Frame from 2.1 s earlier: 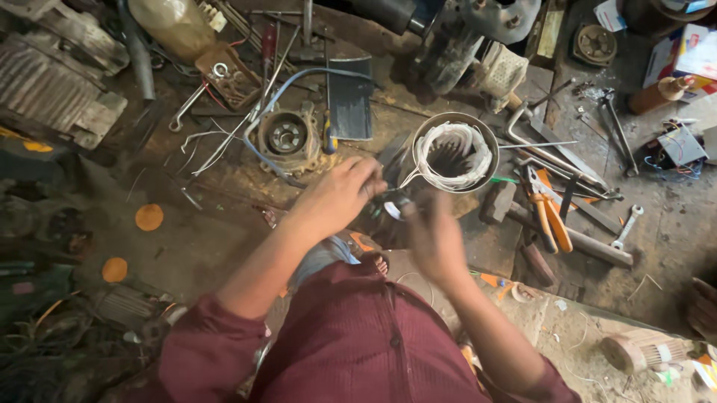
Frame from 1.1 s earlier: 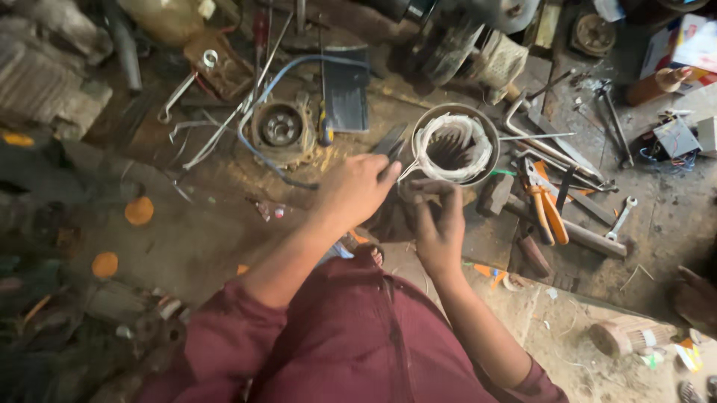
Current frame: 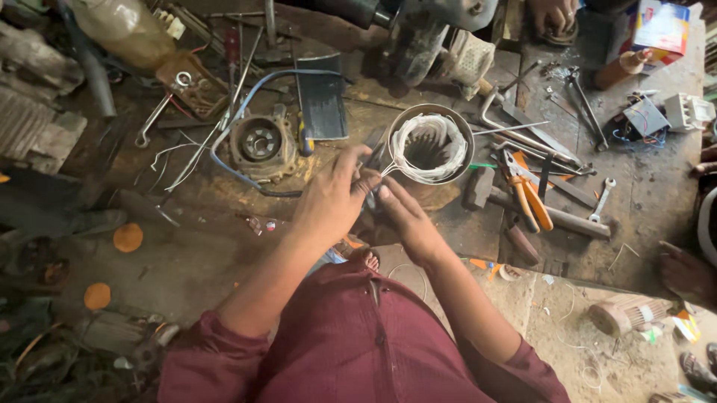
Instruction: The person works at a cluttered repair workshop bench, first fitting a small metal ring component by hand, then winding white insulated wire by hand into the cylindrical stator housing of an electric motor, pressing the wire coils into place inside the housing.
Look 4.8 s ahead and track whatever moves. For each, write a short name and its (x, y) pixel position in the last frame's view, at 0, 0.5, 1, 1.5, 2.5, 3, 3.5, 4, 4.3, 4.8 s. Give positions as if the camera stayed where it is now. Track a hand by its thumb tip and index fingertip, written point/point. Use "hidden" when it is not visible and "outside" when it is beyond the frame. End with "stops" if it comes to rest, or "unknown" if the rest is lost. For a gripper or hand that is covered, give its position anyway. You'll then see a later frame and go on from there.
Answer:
flat blue cable: (242, 106) (242, 106) (242, 106) (242, 106) (225, 87) (206, 63) (287, 42) (402, 31) (375, 62) (358, 80)
small dark ring like a tape roll: (371, 197) (380, 205) hidden hidden (456, 220) stops
left hand: (376, 175)/(367, 156) (378, 173)/(369, 174) (375, 168)/(370, 170) (382, 184)/(372, 179) (256, 179)/(277, 163) (314, 219)/(310, 193) (408, 169)/(414, 157) (397, 160)/(416, 165) (401, 162)/(414, 167) (420, 138)/(428, 132)
right hand: (386, 191)/(375, 174) (390, 198)/(382, 190) (396, 324)/(375, 330) (446, 229)/(443, 205) (392, 197)/(400, 189) (309, 160)/(313, 132) (472, 124)/(488, 97) (484, 135)/(495, 107) (462, 134)/(467, 109) (454, 132)/(452, 102)

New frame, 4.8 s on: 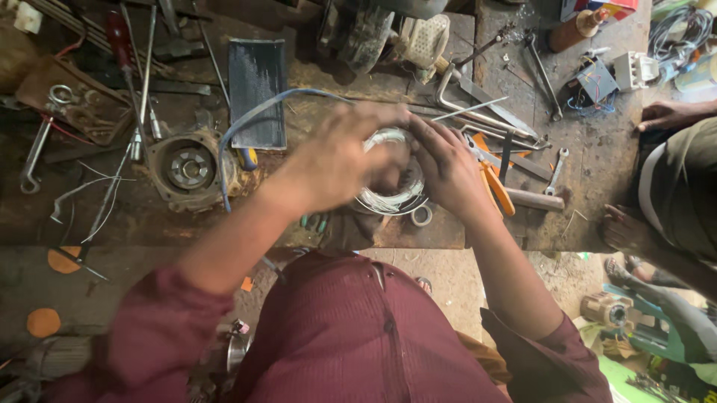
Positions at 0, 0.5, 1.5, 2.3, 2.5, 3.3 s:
flat blue cable: (297, 92) (297, 167) (314, 129) (320, 94) (347, 89) (323, 94)
left hand: (381, 173)/(390, 164) (371, 146)/(374, 130) (380, 205)/(370, 198) (376, 212)/(372, 201) (381, 202)/(377, 194) (362, 202)/(371, 195)
right hand: (416, 148)/(411, 113) (412, 143)/(404, 119) (413, 209)/(404, 186) (403, 219)/(401, 190) (398, 214)/(404, 193) (398, 182)/(395, 169)

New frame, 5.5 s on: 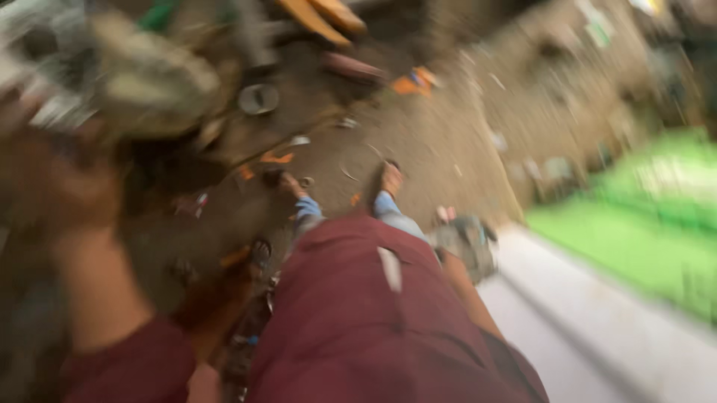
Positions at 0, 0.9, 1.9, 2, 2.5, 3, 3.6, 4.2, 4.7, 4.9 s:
short curved white wire strip: hidden (356, 152) (356, 152) (356, 152) (343, 156) (328, 159) (342, 202) (338, 155) (364, 141) (377, 136)
left hand: (100, 110)/(53, 72) (281, 228)/(267, 217) (355, 155)/(351, 145) (385, 162)/(383, 150) unknown
right hand: (413, 244)/(422, 229) (375, 192)/(379, 186) (422, 188)/(427, 188) (417, 175)/(422, 175) unknown

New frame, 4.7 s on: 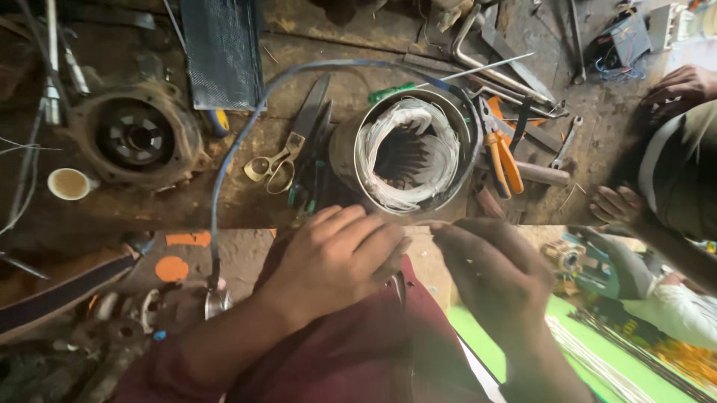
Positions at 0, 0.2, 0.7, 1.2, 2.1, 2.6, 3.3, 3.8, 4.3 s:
short curved white wire strip: (419, 225) (437, 231) hidden hidden hidden hidden hidden hidden hidden
left hand: (401, 254)/(396, 232) (407, 229)/(401, 200) (365, 236)/(385, 225) (370, 233)/(388, 220) (382, 222)/(376, 219) (373, 232)/(367, 221) (375, 226)/(370, 221) stops
right hand: (441, 239)/(442, 229) (475, 194)/(478, 183) (454, 175)/(427, 146) (454, 183)/(426, 152) (459, 184)/(431, 154) (455, 186)/(432, 153) (452, 186)/(425, 157) (461, 187)/(428, 159) (427, 193)/(410, 183)

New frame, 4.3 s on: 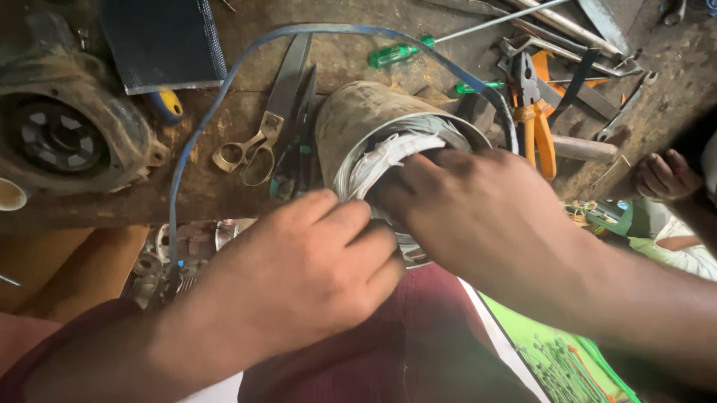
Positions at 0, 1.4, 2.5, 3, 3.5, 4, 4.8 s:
short curved white wire strip: hidden hidden (537, 165) (535, 128) (538, 136) (540, 145) (546, 121)
left hand: (357, 278)/(353, 274) (369, 271)/(359, 269) (372, 271)/(362, 268) (367, 269)/(358, 270) (371, 267)/(360, 269) (369, 266)/(360, 267) (365, 267)/(359, 268)
right hand: (432, 221)/(412, 204) (411, 191)/(411, 196) (415, 198)/(413, 200) (412, 200)/(404, 199) (415, 195)/(405, 198) (423, 205)/(393, 190) (417, 203)/(396, 196)

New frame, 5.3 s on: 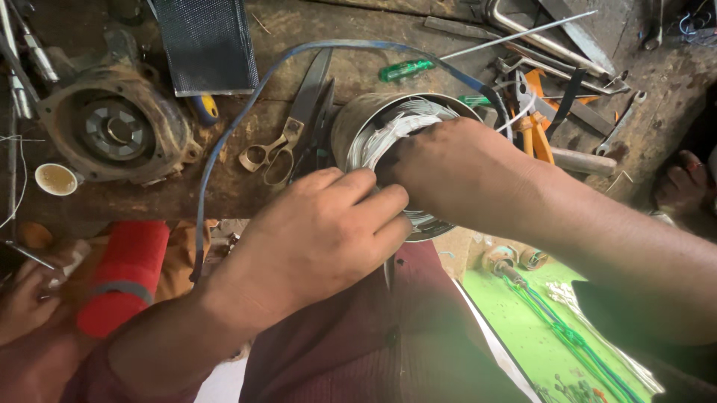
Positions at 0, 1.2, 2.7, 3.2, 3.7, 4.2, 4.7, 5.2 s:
cylindrical motor stator with white windings: (408, 162) (408, 163) (410, 143) (410, 143) (410, 143) (410, 143) (410, 143) (411, 151)
short curved white wire strip: (527, 109) (545, 155) (492, 230) (496, 240) (501, 250) (462, 243) (449, 221) hidden
left hand: (380, 237)/(368, 238) (379, 237)/(367, 238) (449, 234)/(466, 204) (484, 289)/(486, 278) (421, 270)/(425, 250) (431, 271)/(436, 244) (439, 240)/(426, 205) (373, 252)/(390, 229)
right hand: (420, 183)/(411, 182) (423, 189)/(408, 186) (501, 190)/(529, 142) (489, 257)/(503, 219) (531, 262)/(543, 228) (492, 247)/(489, 237) (490, 225)/(488, 212) (477, 189)/(429, 153)

